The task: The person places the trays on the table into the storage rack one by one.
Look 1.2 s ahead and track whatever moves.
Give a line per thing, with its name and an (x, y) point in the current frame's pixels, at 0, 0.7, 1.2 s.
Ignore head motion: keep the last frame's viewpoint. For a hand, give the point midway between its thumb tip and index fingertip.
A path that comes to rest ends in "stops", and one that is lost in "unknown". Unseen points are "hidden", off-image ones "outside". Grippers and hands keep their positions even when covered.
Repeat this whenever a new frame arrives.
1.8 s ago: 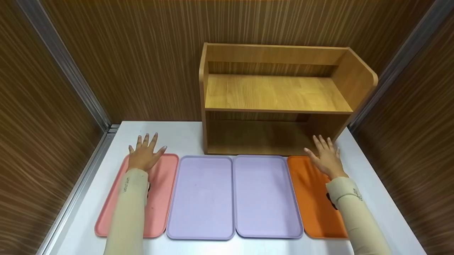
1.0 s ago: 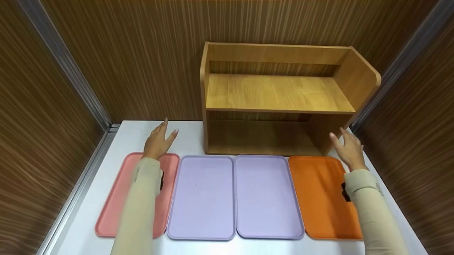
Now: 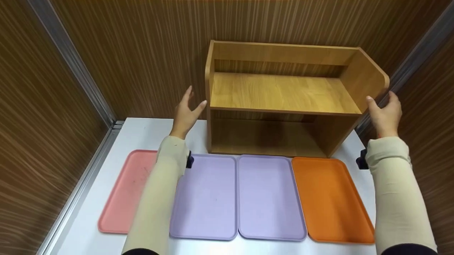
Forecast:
left hand: (203, 92) (213, 77) (213, 77)

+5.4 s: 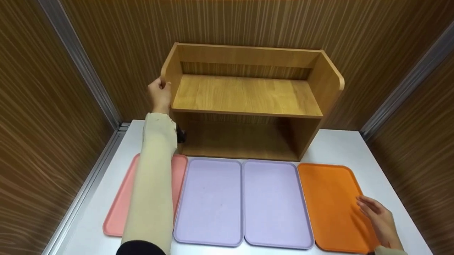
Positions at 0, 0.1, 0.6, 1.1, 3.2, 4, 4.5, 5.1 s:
orange tray: (336, 206) (336, 206) (336, 206) (336, 206) hidden (310, 196) (293, 190) (278, 176)
right hand: (362, 198) (364, 201) (366, 205) (372, 204) unknown

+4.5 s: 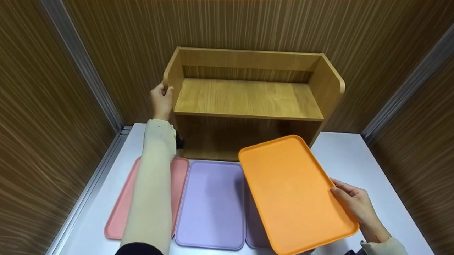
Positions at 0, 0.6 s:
orange tray: (295, 193) (280, 179)
right hand: (333, 181) (323, 164)

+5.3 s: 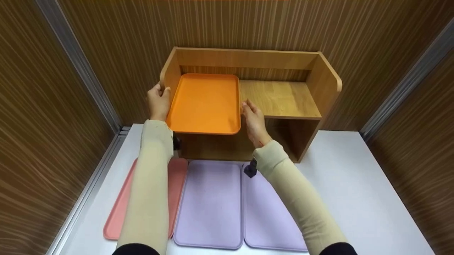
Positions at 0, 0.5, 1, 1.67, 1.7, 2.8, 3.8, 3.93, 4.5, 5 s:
lavender tray: (274, 205) (274, 205) (274, 205) (274, 205) (274, 205) (274, 205) (276, 203) (277, 203) (279, 199) (282, 193)
right hand: (250, 100) (262, 130) (284, 165) (305, 194) (306, 195) (309, 203) (310, 200) (309, 199) (312, 192) (316, 183)

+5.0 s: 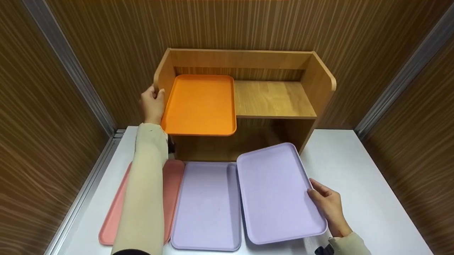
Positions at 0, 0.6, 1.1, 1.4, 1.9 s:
lavender tray: (279, 193) (288, 186) (297, 182) (302, 177) (301, 157)
right hand: (312, 182) (324, 175) (337, 172) (345, 165) (345, 151)

